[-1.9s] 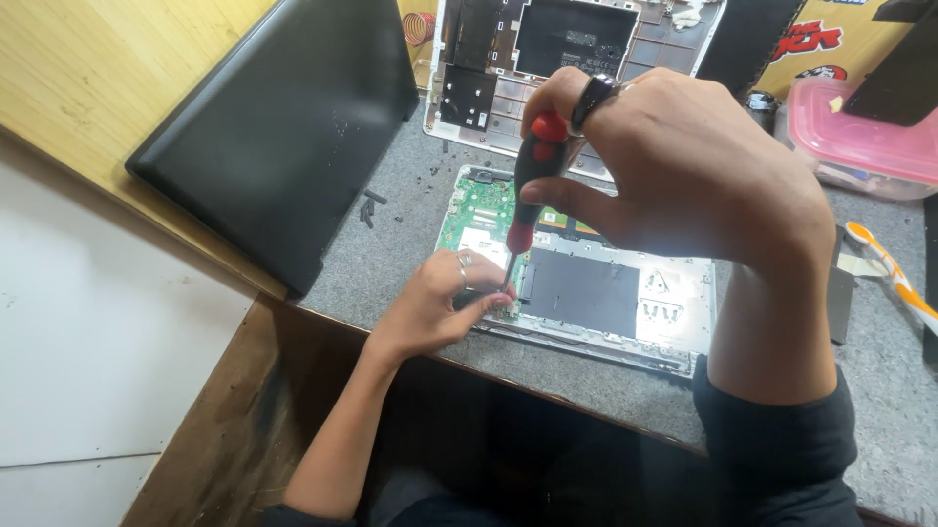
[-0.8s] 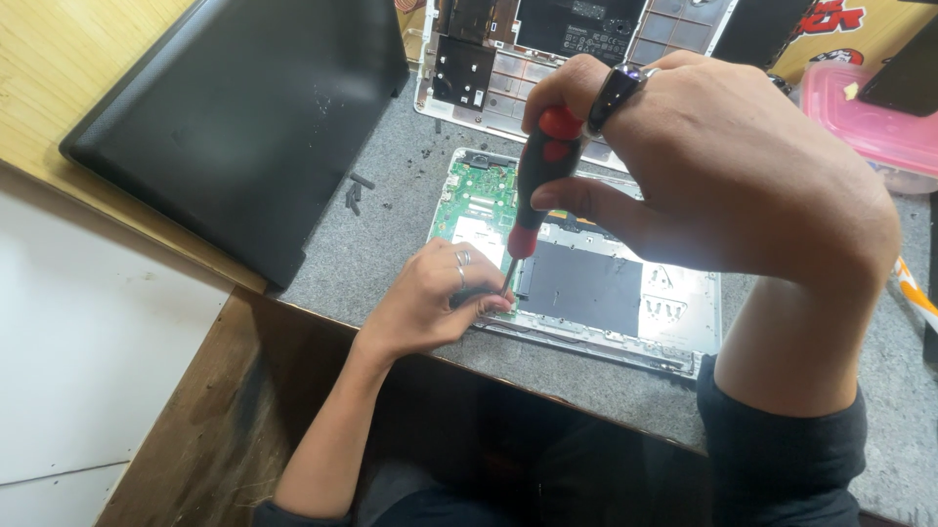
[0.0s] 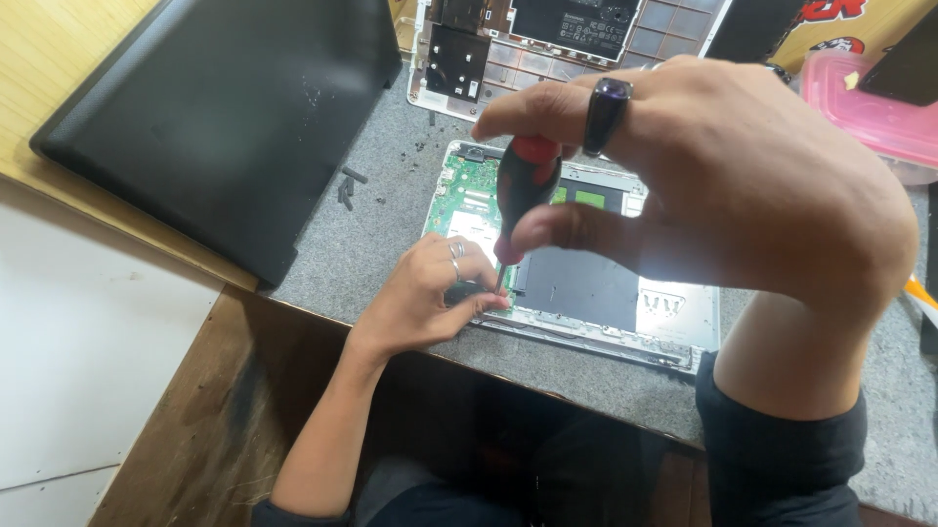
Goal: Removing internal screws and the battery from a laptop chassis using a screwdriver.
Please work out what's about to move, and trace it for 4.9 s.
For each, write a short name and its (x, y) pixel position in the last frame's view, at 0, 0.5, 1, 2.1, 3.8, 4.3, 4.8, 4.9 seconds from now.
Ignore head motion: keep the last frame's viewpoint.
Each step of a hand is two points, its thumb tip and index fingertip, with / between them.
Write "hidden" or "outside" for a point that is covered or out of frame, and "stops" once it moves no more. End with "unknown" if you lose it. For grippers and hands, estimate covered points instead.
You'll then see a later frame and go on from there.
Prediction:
red and black screwdriver: (520, 205) (550, 251) (542, 219) (532, 227) hidden (655, 80) (507, 133) (489, 150)
left hand: (508, 302)/(488, 300) (514, 313)/(508, 305) (523, 302)/(515, 288) (515, 290)/(542, 279) (406, 155)/(394, 170) (453, 125)/(458, 128) (459, 237)/(471, 202) (455, 266)/(462, 249)
right hand: (515, 229)/(496, 127) (548, 173)/(584, 178) (582, 230)/(492, 138) (535, 235)/(552, 172) unknown

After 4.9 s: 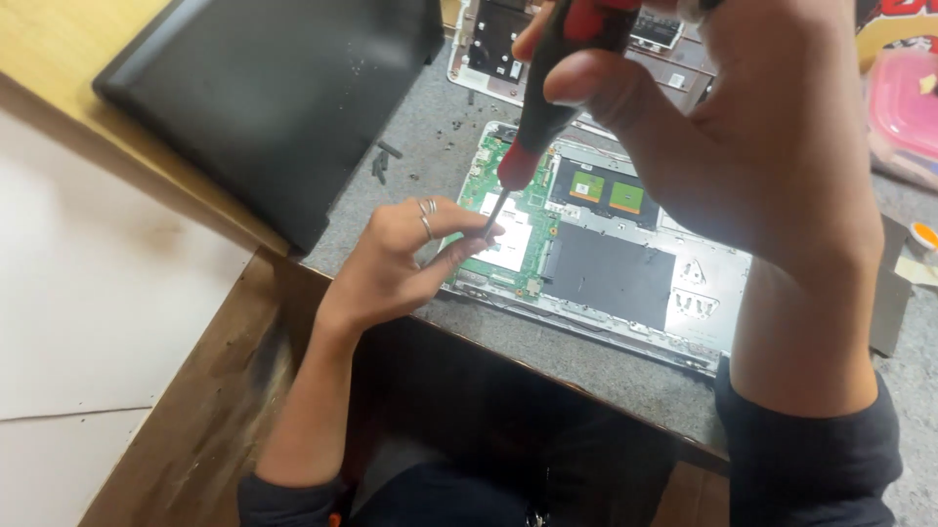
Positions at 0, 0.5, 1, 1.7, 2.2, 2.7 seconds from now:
red and black screwdriver: (539, 124) (488, 156) (486, 153) (460, 174) (458, 187) (476, 188)
left hand: (487, 246)/(496, 229) (459, 266)/(470, 255) (453, 263)/(464, 259) (455, 255)/(462, 244) (470, 261)/(455, 256) (477, 261)/(457, 258)
right hand: (544, 55)/(601, 42) (476, 131)/(486, 70) (480, 129)/(480, 70) (405, 189)/(394, 92) (493, 155)/(428, 127) (434, 132)/(515, 125)

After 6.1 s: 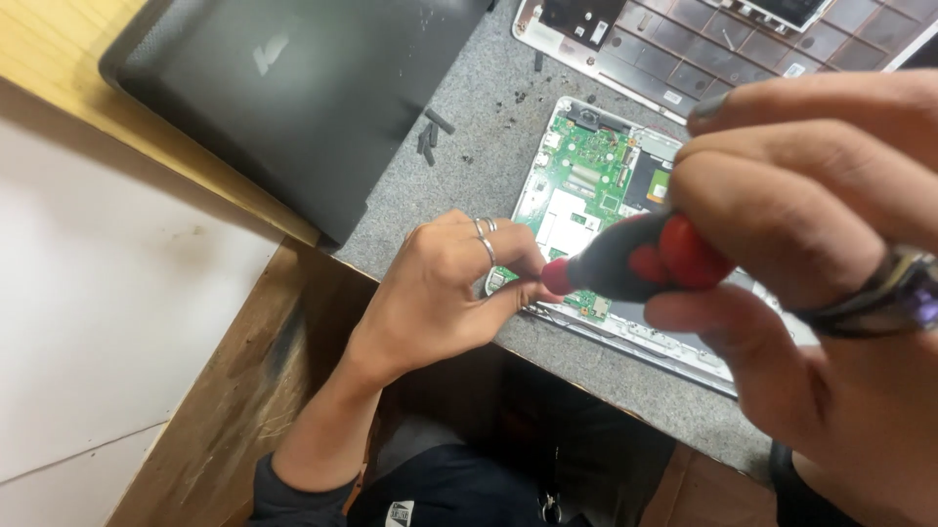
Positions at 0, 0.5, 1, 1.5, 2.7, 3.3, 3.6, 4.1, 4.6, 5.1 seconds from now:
red and black screwdriver: (619, 263) (585, 213) (645, 88) (755, 127) (710, 140) stops
small teal screwdriver with red cap: (936, 401) (936, 401) (936, 401) (878, 315) (808, 333) (579, 308) (560, 289) stops
left hand: (546, 288)/(532, 289) (540, 267)/(559, 269) (545, 186)/(543, 182) (618, 120)/(653, 117) (660, 216)/(687, 209) (514, 276)/(520, 278) (494, 272)/(501, 277) (483, 275)/(496, 267) stops

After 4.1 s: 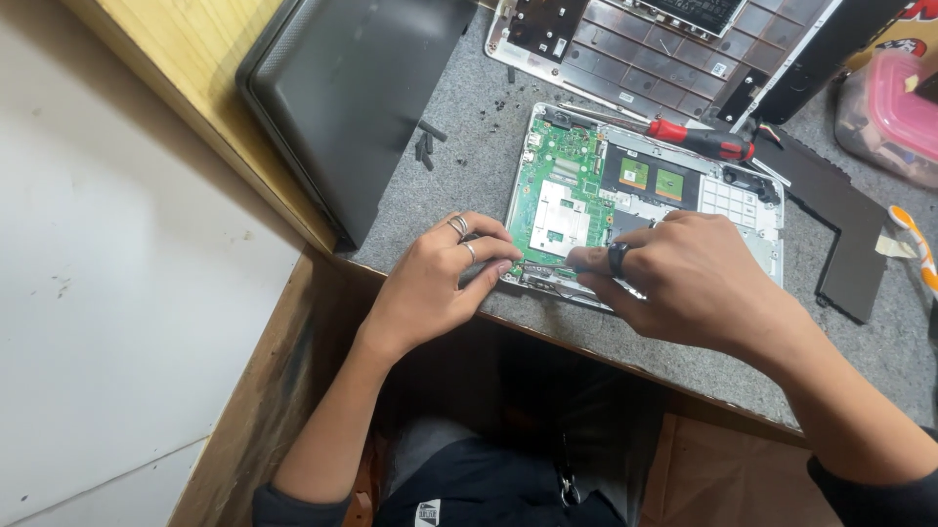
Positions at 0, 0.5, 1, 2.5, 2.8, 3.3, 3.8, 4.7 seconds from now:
small teal screwdriver with red cap: (569, 268) (572, 268) (574, 270) (559, 239) (523, 228) (512, 199) (882, 258) (824, 255)
left hand: (507, 265)/(518, 257) (504, 264)/(517, 257) (504, 266)/(517, 260) (512, 272)/(518, 261) (504, 254)/(508, 253) (489, 265)/(511, 233) (519, 280)/(523, 271) (596, 125)/(608, 116)
right hand: (581, 276)/(589, 269) (586, 281)/(585, 268) (588, 282)/(580, 267) (594, 215)/(624, 231) (549, 219)/(574, 218) (564, 259)/(538, 245) (861, 256)/(876, 233) (704, 157)/(715, 125)

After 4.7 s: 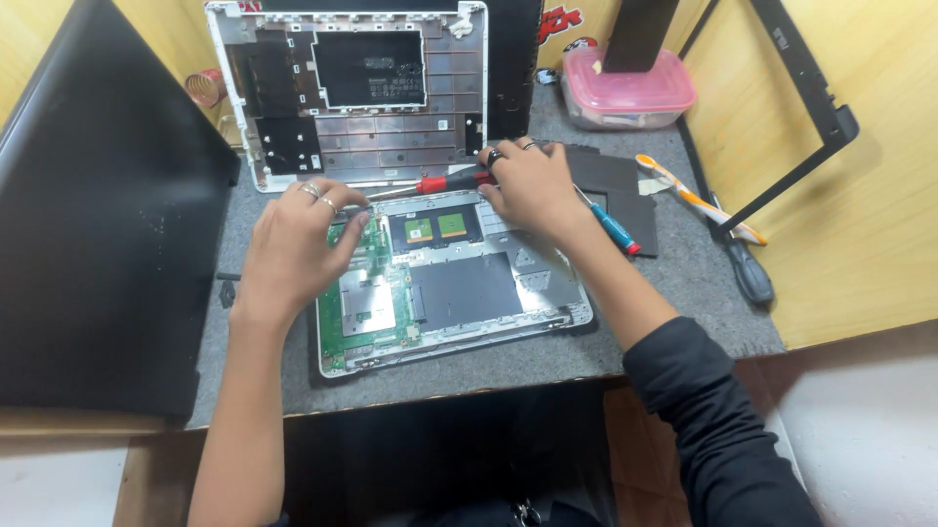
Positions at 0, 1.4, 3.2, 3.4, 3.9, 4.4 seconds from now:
red and black screwdriver: (447, 181) (267, 258) (259, 229) (272, 266) (275, 272) (274, 274)
left hand: (358, 217)/(364, 207) (329, 336)/(333, 323) (326, 317)/(334, 301) (334, 346)/(339, 340) (338, 352)/(340, 352) (338, 351)/(338, 354)
right hand: (485, 187)/(482, 160) (207, 207)/(212, 198) (235, 170)/(282, 175) (241, 202)/(250, 200) (245, 207)/(258, 210) (239, 209)/(248, 211)

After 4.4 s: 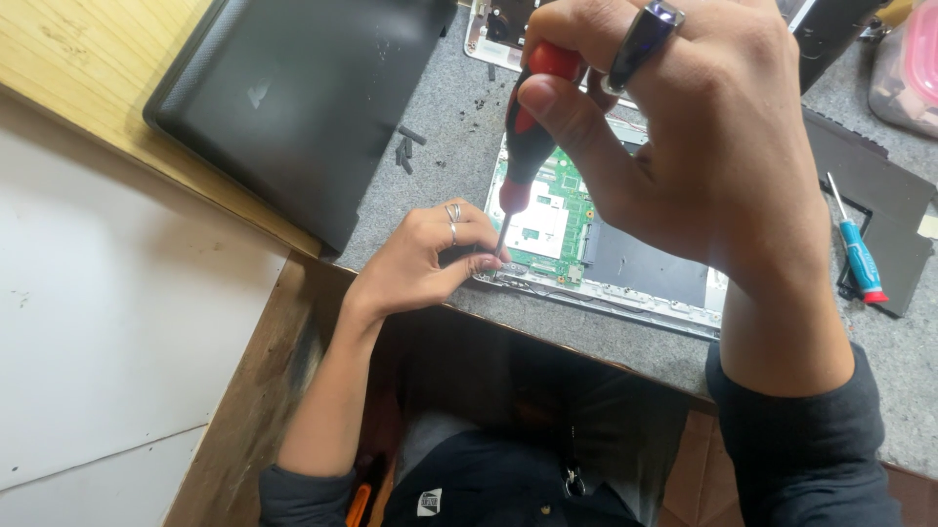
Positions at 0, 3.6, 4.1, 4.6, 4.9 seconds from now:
red and black screwdriver: (523, 158) (510, 205) (554, 164) (603, 117) (587, 68)
left hand: (500, 263)/(502, 266) (565, 206)/(491, 213) (464, 248)/(470, 231) (521, 230)/(530, 228) (516, 181)/(520, 179)

